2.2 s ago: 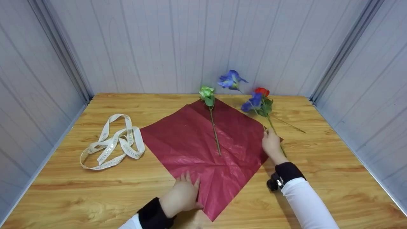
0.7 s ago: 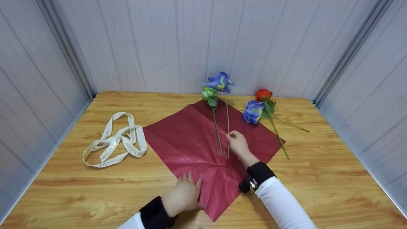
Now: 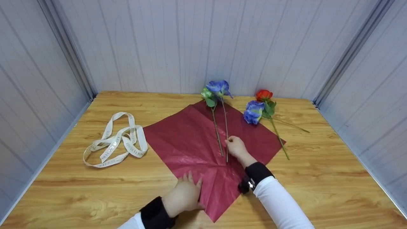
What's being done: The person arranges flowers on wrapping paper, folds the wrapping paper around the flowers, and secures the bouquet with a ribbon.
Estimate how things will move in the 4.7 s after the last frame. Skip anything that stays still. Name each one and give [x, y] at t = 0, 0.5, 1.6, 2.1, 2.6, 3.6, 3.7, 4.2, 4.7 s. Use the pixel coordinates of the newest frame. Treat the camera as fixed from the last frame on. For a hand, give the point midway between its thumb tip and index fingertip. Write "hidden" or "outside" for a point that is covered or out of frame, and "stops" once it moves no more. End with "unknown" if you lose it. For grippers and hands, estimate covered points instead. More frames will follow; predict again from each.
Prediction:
blue artificial flower: [219, 89] [222, 95] stops
blue artificial flower: [254, 113] [254, 113] [254, 113] [254, 113] [254, 113] [248, 119] [247, 119] [251, 115] [253, 106]
right hand: [223, 142] [222, 148] [256, 131] [252, 126] [248, 125] [270, 124] [274, 129] [280, 133] [272, 128]

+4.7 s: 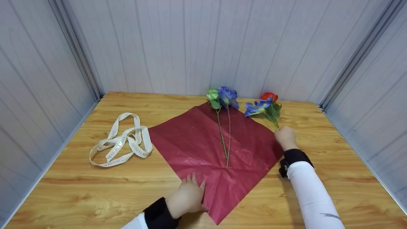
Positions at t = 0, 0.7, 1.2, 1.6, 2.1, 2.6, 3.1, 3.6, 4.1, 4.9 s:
blue artificial flower: [258, 108] [236, 78] [225, 83] [215, 91] [212, 100] stops
right hand: [278, 131] [248, 118] [229, 122] [223, 131] [227, 137] [226, 136] [230, 139] [243, 143] [265, 140] [279, 148]

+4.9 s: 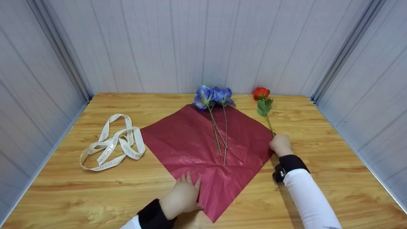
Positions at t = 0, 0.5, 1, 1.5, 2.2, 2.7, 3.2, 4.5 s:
red rose with leafy stem: [265, 107] [265, 107] [265, 109] [268, 106] [228, 85] [219, 98] [220, 100] [221, 101]
right hand: [273, 143] [275, 144] [273, 148] [268, 141] [233, 133] [224, 140] [224, 147] [223, 148]

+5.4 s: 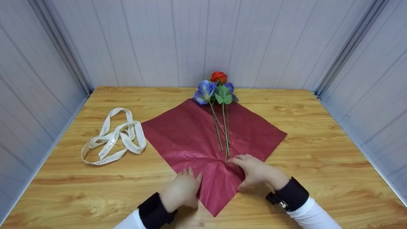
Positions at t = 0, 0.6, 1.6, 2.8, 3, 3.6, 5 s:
dark red wrapping paper: [212, 146] [212, 146] [212, 146] [212, 147] [212, 146] [213, 143] [212, 136]
left hand: [197, 186] [195, 186] [194, 181] [194, 174] [192, 174] [189, 162] [197, 165]
right hand: [230, 176] [234, 188] [232, 180] [230, 180] [229, 181] [235, 166] [239, 150]

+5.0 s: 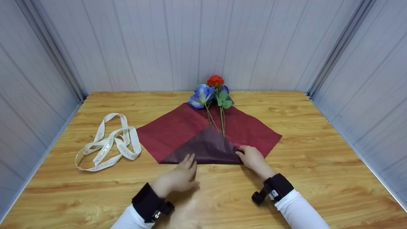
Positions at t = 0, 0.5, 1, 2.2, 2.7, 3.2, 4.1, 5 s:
left hand: [193, 168] [193, 172] [193, 174] [192, 172] [192, 172] [188, 171] [188, 171] [174, 157]
right hand: [235, 152] [226, 146] [191, 167] [228, 171] [244, 170] [248, 172] [216, 169] [224, 152]

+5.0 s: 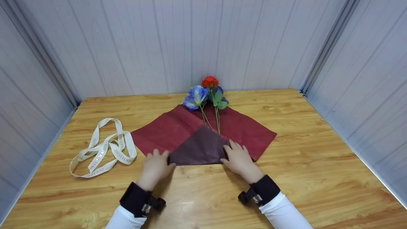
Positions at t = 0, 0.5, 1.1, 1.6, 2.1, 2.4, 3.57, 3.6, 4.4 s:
dark red wrapping paper: [203, 139] [203, 139] [203, 138] [203, 138] [203, 136] [206, 134] [221, 128] [221, 128] [224, 124]
left hand: [170, 159] [155, 148] [149, 143] [148, 139] [158, 132] [174, 134] [208, 140] [209, 142] [215, 161]

